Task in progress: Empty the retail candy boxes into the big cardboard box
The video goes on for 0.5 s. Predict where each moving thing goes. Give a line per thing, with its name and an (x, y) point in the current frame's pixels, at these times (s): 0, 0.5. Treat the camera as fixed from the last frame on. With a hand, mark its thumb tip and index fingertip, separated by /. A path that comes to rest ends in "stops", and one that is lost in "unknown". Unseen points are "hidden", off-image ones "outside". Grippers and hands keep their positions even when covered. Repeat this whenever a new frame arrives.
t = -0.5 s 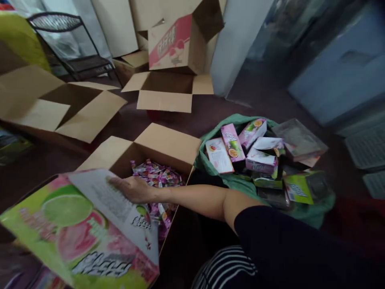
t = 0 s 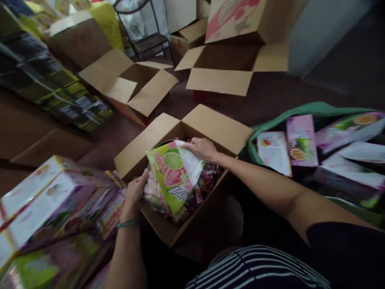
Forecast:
green guava candy box: (173, 178) (150, 162)
left hand: (149, 171)/(150, 176) (128, 173)/(142, 161)
right hand: (179, 145)/(191, 150) (175, 157)/(172, 150)

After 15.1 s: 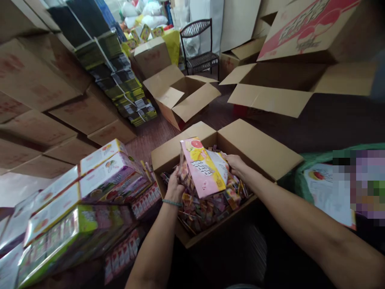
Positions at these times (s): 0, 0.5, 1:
pink and yellow grapefruit candy box: (203, 167) (225, 160) (207, 161)
left hand: (183, 167)/(187, 165) (191, 165)/(190, 165) (180, 162)/(181, 159)

